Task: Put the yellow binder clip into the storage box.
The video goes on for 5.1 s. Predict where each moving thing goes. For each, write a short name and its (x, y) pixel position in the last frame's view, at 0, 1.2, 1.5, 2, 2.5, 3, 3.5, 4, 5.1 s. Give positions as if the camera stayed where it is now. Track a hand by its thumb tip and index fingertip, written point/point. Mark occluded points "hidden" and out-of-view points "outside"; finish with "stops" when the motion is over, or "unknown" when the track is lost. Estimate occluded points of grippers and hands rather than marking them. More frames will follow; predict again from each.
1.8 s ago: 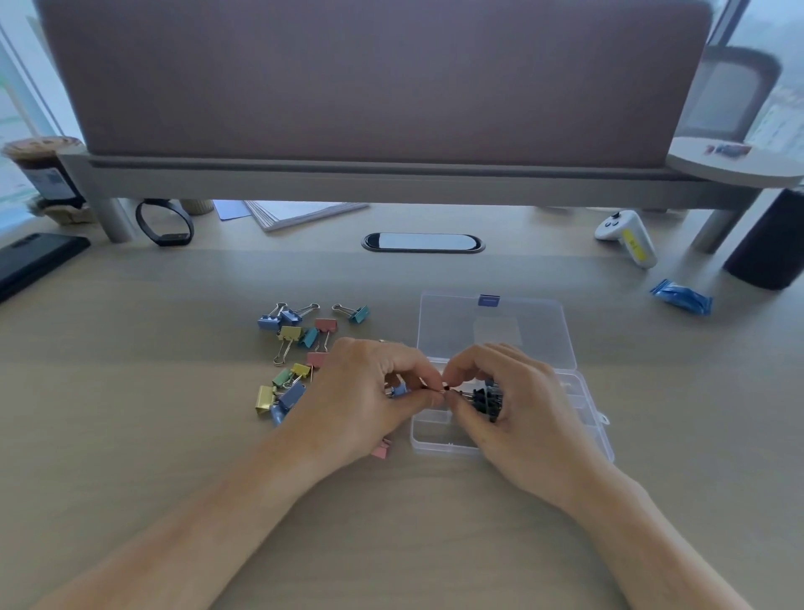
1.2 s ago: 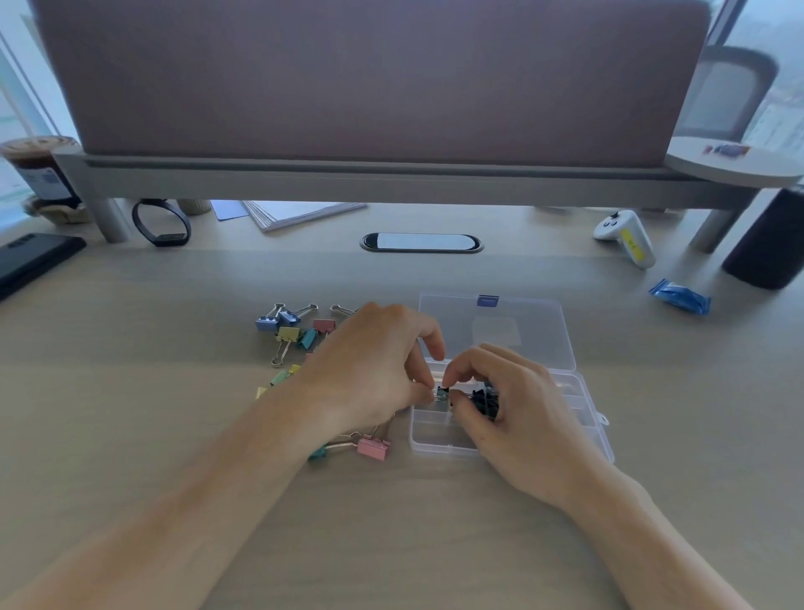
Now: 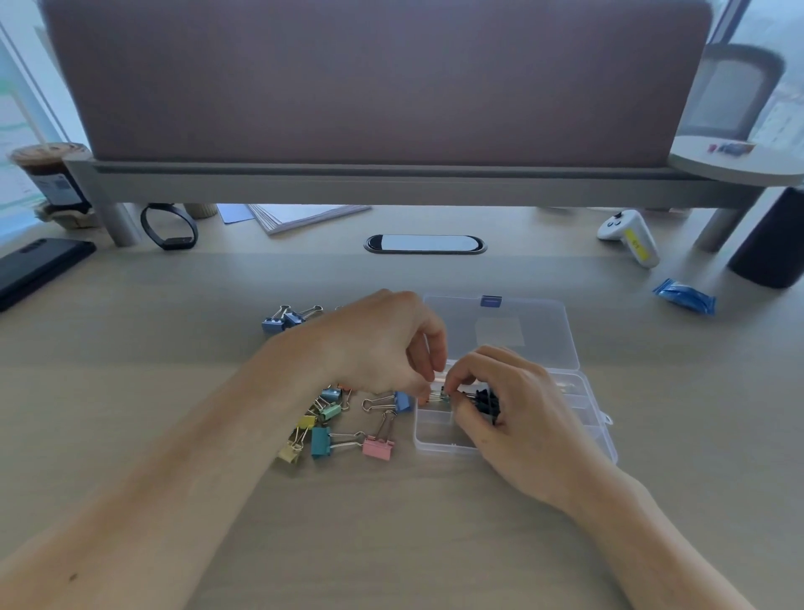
small yellow binder clip: hidden hidden (407, 343) (453, 398) (445, 390) (448, 401) stops
left hand: (430, 394)/(440, 372) (324, 374)/(320, 364) (406, 359)/(411, 346) (447, 401)/(460, 375) (433, 388)/(457, 377) (443, 392)/(460, 373) (450, 405)/(448, 369) (434, 397)/(444, 378) (357, 383)/(332, 359)
right hand: (457, 399)/(446, 402) (462, 388)/(447, 400) (473, 371)/(451, 383) (474, 378)/(456, 374) (470, 382)/(454, 374) (466, 394)/(456, 376) (458, 390)/(445, 357) (454, 390)/(446, 346) (445, 391)/(445, 336)

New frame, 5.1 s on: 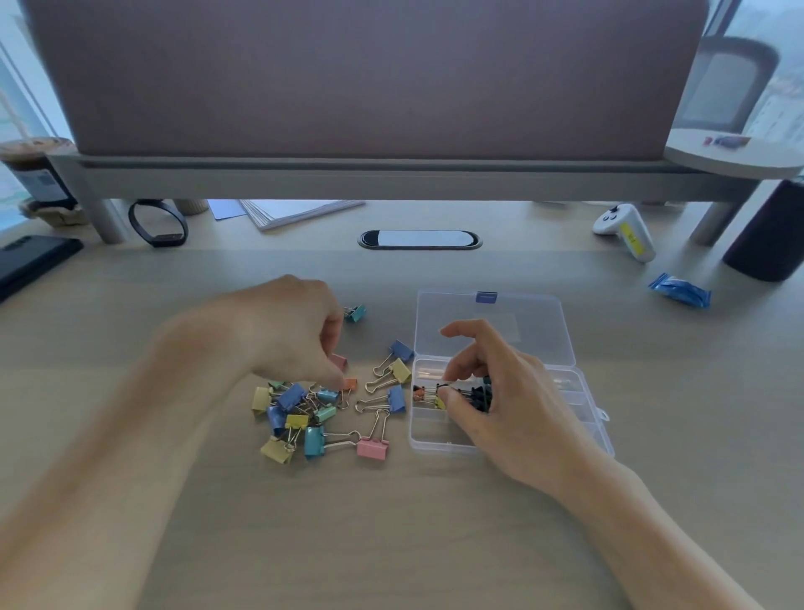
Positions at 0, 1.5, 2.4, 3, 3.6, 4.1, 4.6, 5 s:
small teal binder clip: (327, 395) (435, 391) (426, 399) (420, 405) stops
small light green binder clip: (275, 384) (275, 384) (275, 384) (275, 384) (275, 384) (275, 384) (275, 384) (302, 376)
left hand: (351, 382)/(325, 357) (431, 392)/(441, 388) (427, 391)/(430, 393) (432, 391)/(429, 384) (437, 378)/(430, 372) (447, 381)/(445, 374) (281, 360)/(287, 349) (299, 390)/(303, 374)
right hand: (440, 389)/(439, 333) (472, 368)/(444, 347) (438, 392)/(436, 343) (443, 395)/(435, 349) (490, 356)/(473, 347) (500, 379)/(486, 377) (492, 376)/(482, 380) (490, 374)/(482, 380)

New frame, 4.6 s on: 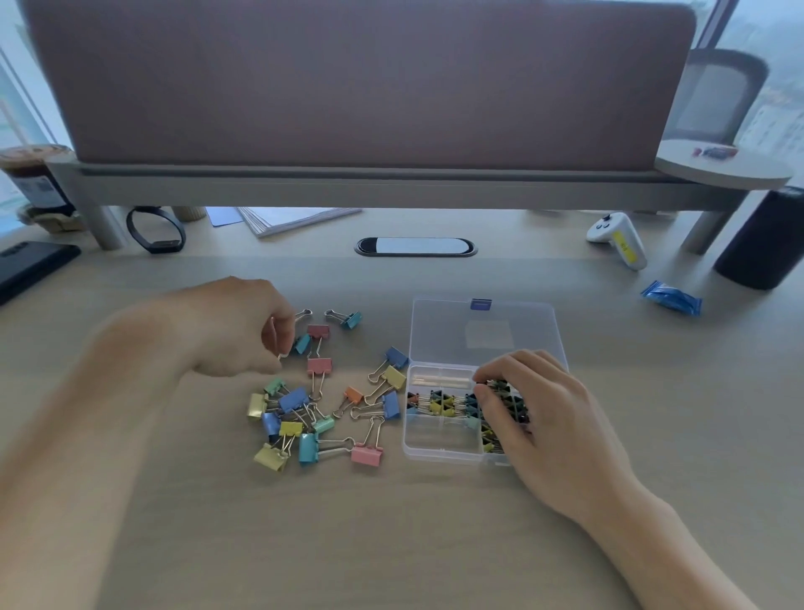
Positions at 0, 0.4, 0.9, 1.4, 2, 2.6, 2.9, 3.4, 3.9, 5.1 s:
small light green binder clip: (274, 387) (297, 383) (466, 345) hidden hidden hidden hidden (553, 411) (552, 413) hidden
left hand: (276, 367)/(283, 356) (295, 397)/(298, 381) (465, 356)/(486, 346) (566, 394)/(581, 394) (556, 400)/(574, 405) (549, 400)/(569, 393) (556, 399)/(573, 382) (551, 399)/(569, 380) (553, 403)/(565, 385) (563, 414)/(571, 384)
right hand: (485, 383)/(475, 387) (483, 381)/(475, 387) (613, 319)/(552, 327) (592, 376)/(574, 378) (572, 391)/(564, 393) (566, 398)/(564, 403) (567, 399)/(566, 408) (571, 392)/(565, 394) (570, 397)/(562, 397) (569, 396)/(571, 396)

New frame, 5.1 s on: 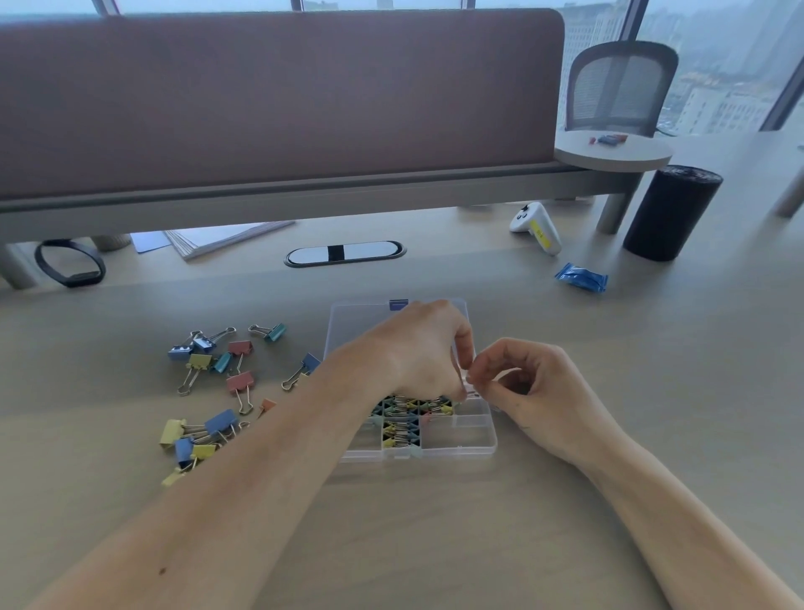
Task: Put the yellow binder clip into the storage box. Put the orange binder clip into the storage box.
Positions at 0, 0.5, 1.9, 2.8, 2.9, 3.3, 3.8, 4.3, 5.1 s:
small yellow binder clip: (203, 450) (203, 450) (203, 450) (203, 450) (203, 450) (187, 442) (203, 441) (179, 405) (221, 349)
left hand: (468, 399)/(473, 370) (469, 387)/(466, 364) (189, 356)/(228, 355) (199, 467)/(205, 434) (213, 473)/(212, 436) (219, 453)/(211, 447) (242, 443)/(188, 439) (214, 400)/(180, 421) (223, 342)/(235, 365)
right hand: (476, 382)/(472, 381) (478, 380)/(471, 380) (479, 384)/(457, 378) (480, 385)/(458, 379) (480, 384)/(458, 379) (480, 385)/(460, 378) (481, 384)/(460, 381) (478, 385)/(459, 385) (477, 389)/(455, 391)

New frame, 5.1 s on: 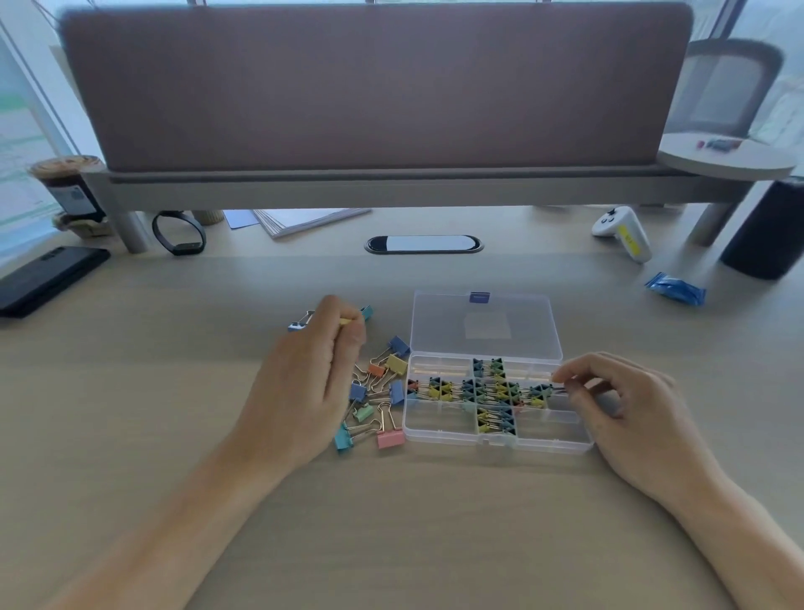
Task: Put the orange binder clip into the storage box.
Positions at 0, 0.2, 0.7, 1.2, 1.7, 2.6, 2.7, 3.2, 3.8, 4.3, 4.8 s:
small yellow binder clip: (345, 322) (475, 303) (580, 380) (571, 389) stops
left hand: (352, 315)/(356, 338) (469, 305)/(486, 313) (581, 381)/(590, 376) (556, 385)/(567, 388) (560, 389)/(559, 380) (553, 378)/(554, 374) (553, 380)/(554, 374) (559, 388)/(559, 377) (561, 375)/(581, 361) (560, 380)/(570, 372) (515, 328)/(513, 323)
right hand: (572, 390)/(553, 388) (569, 388)/(553, 387) (589, 373)/(585, 375) (579, 394)/(586, 393) (584, 395)/(581, 395) (569, 385)/(575, 377) stops

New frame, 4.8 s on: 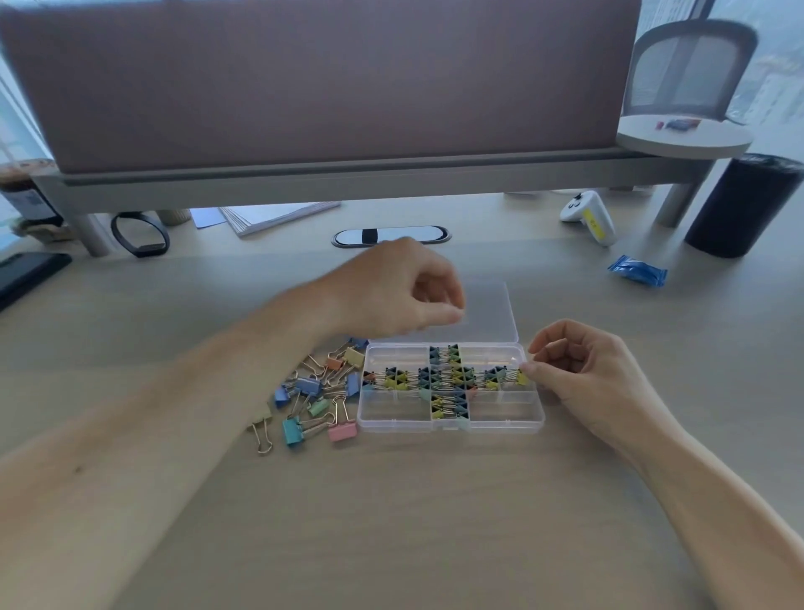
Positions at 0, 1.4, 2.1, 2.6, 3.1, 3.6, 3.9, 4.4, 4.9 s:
small light green binder clip: (319, 406) (478, 285) (516, 368) hidden hidden hidden hidden hidden hidden
left hand: (462, 315)/(461, 311) (474, 296)/(477, 299) (504, 367)/(511, 367) (518, 357)/(519, 345) (516, 369)/(514, 363) (515, 381)/(521, 352) (514, 384)/(513, 359) (514, 380)/(513, 367) (518, 382)/(512, 365)
right hand: (520, 366)/(527, 359) (520, 367)/(526, 359) (526, 370)/(527, 360) (521, 366)/(528, 360) (521, 363)/(527, 359) (522, 368)/(525, 357) (510, 386)/(525, 363) (522, 373)/(523, 360) (518, 372)/(522, 360)

